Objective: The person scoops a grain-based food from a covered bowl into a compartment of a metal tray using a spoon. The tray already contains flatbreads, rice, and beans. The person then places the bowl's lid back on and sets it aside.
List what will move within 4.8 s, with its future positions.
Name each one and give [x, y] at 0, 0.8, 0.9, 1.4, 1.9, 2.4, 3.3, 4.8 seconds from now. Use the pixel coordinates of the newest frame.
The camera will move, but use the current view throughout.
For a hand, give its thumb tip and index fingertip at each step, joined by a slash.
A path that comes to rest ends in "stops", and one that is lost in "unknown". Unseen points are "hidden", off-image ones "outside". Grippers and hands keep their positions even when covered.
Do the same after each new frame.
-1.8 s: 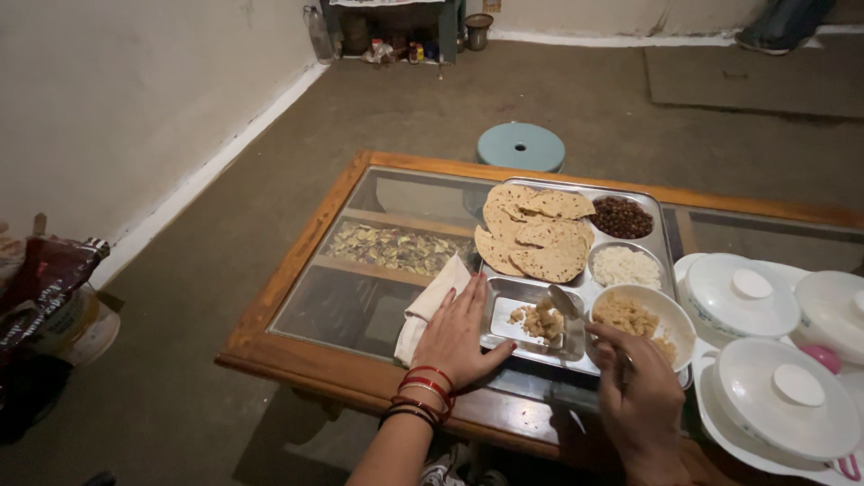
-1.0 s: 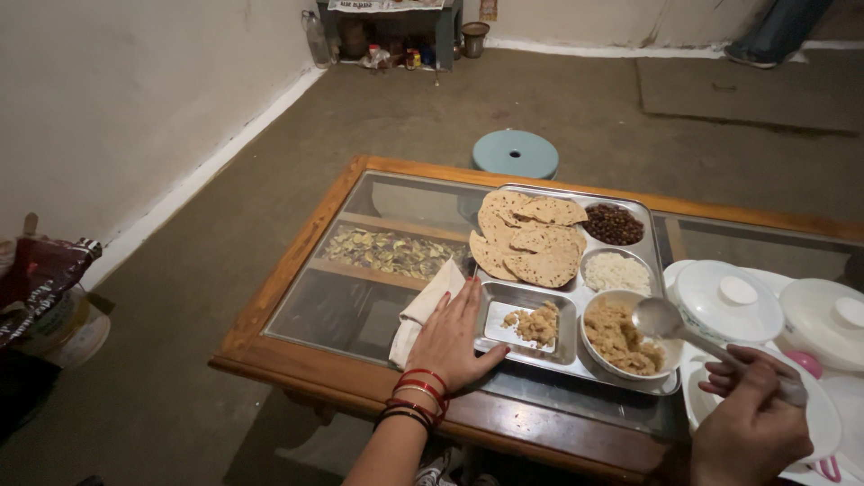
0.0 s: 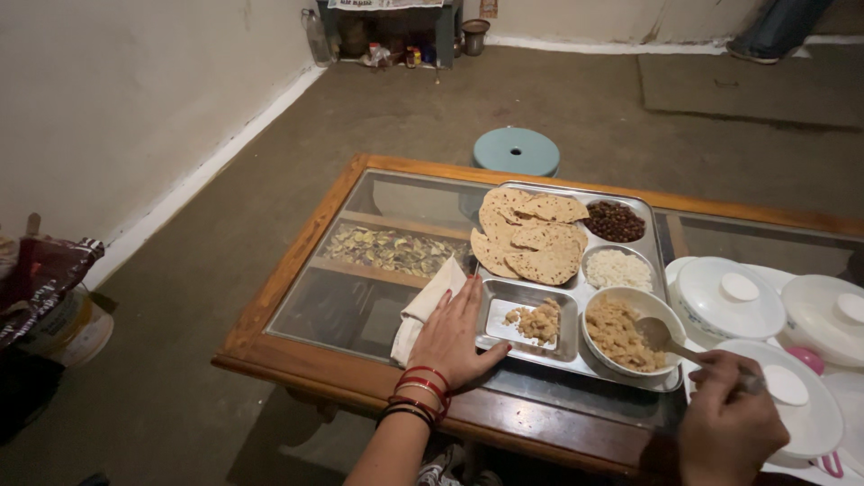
metal spoon: [693, 355] [710, 365] [710, 364] [707, 364] [719, 372] [722, 370] [645, 337] [570, 342]
right hand: [725, 358]/[706, 364] [759, 361]/[720, 366] [759, 360]/[722, 363] [746, 362]/[715, 363] [766, 376]/[734, 377] [770, 382]/[739, 377] [706, 347]/[678, 343] [577, 358]/[577, 343]

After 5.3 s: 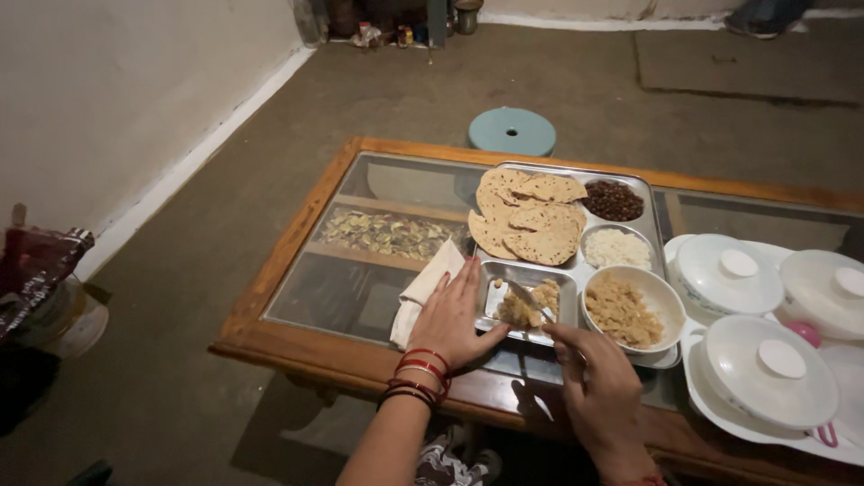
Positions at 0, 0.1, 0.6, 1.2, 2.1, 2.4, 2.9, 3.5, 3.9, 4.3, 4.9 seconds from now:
metal spoon: [547, 319] [548, 316] [554, 322] [576, 318] [697, 317] [685, 317] [699, 338] [699, 341] [709, 345] stops
right hand: [559, 343]/[553, 327] [561, 343]/[554, 324] [561, 344]/[555, 325] [595, 344]/[589, 330] [709, 334]/[702, 320] [695, 331]/[692, 317] [739, 339]/[720, 341] [733, 340]/[713, 342] [752, 349]/[730, 346] [754, 352]/[730, 349] [755, 356]/[730, 353]

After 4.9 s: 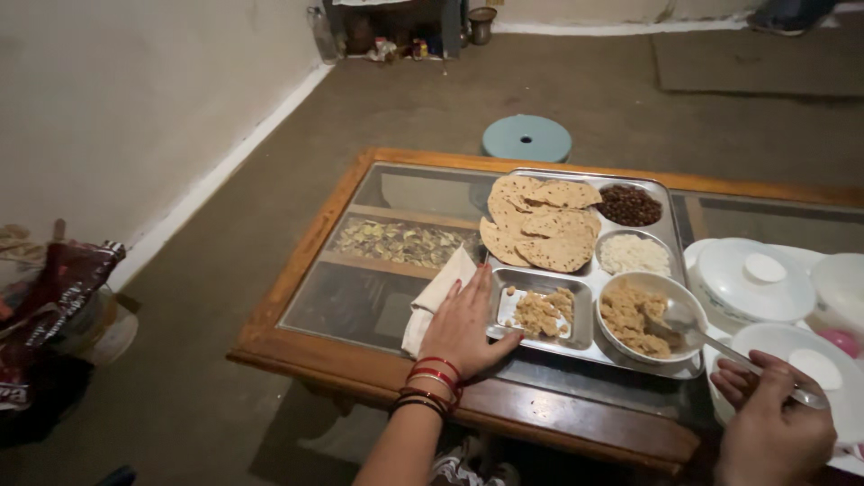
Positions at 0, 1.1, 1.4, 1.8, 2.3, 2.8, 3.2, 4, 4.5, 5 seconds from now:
metal spoon: [736, 356] [745, 355] [733, 350] [629, 326] [594, 321] [618, 322] [711, 325] [681, 332] [698, 327] [716, 349]
right hand: [781, 367]/[754, 364] [799, 372]/[773, 368] [788, 361]/[760, 353] [665, 334]/[651, 324] [601, 349]/[597, 326] [653, 344]/[637, 331] [748, 343]/[736, 332] [705, 350]/[699, 338] [709, 353]/[706, 333] [757, 354]/[739, 357]

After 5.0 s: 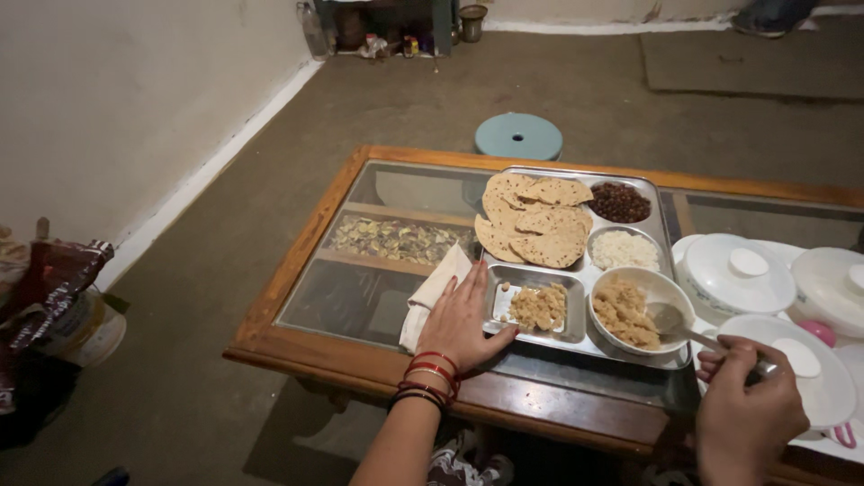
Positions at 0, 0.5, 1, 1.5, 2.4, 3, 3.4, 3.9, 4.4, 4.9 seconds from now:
metal spoon: [705, 340] [708, 332] [709, 337] [703, 345] [726, 351] [727, 344] [620, 317] [542, 311] [536, 315] [636, 307]
right hand: [744, 344]/[727, 348] [750, 335]/[727, 337] [742, 336]/[734, 342] [745, 346]/[722, 345] [780, 365]/[747, 359] [787, 361]/[748, 353] [667, 321]/[644, 316] [560, 324]/[557, 307] [545, 337]/[542, 318] [687, 321]/[665, 310]

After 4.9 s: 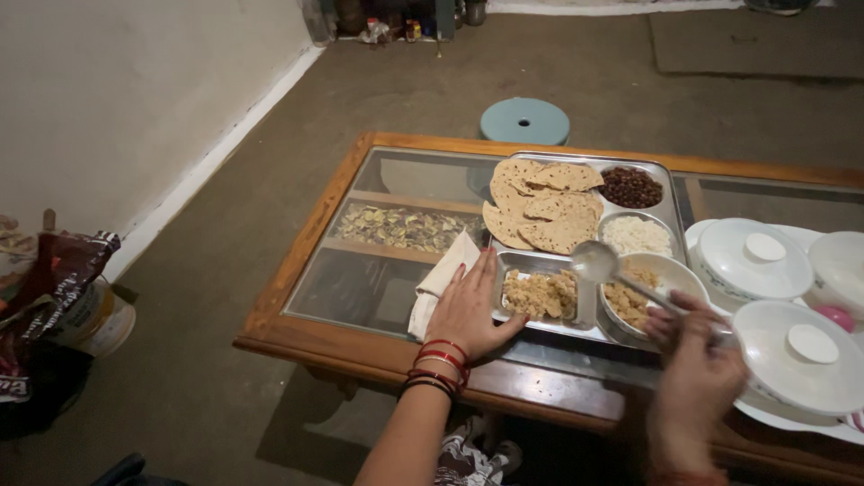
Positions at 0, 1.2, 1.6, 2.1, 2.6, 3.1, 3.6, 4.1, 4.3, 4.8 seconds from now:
metal spoon: [649, 294] [712, 299] [719, 313] [719, 329] [735, 337] [740, 322] [618, 309] [586, 299] [586, 302] [681, 292]
right hand: [703, 307]/[679, 297] [730, 317]/[725, 305] [750, 316]/[736, 323] [762, 325]/[734, 323] [789, 345]/[762, 342] [797, 327]/[767, 319] [648, 311]/[633, 304] [594, 320]/[596, 299] [596, 326]/[593, 302] [725, 310]/[709, 295]

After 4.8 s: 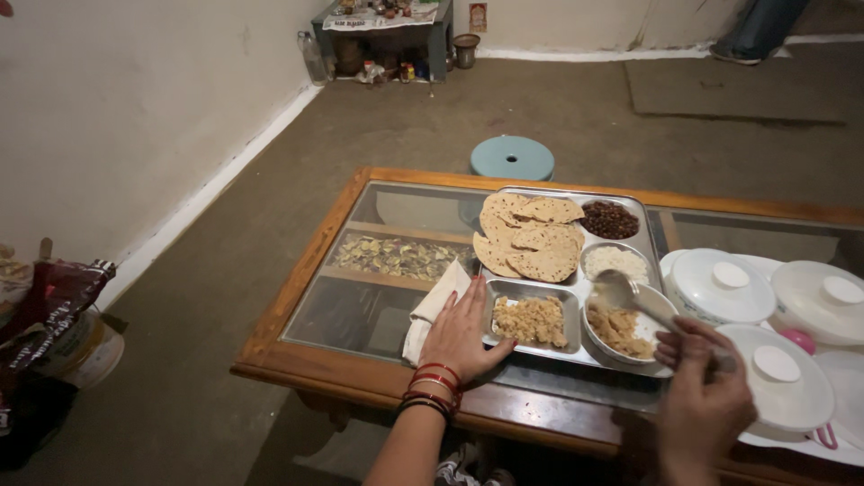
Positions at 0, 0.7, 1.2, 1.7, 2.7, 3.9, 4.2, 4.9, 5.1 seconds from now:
metal spoon: [659, 317] [680, 322] [693, 332] [692, 349] [673, 336] [544, 323] [541, 323] [682, 333] [662, 334]
right hand: [698, 333]/[684, 320] [692, 341]/[693, 321] [719, 343]/[714, 335] [733, 349]/[708, 349] [732, 347]/[699, 339] [556, 336]/[553, 317] [550, 342]/[545, 320] [720, 338]/[700, 330] [688, 349]/[678, 337]

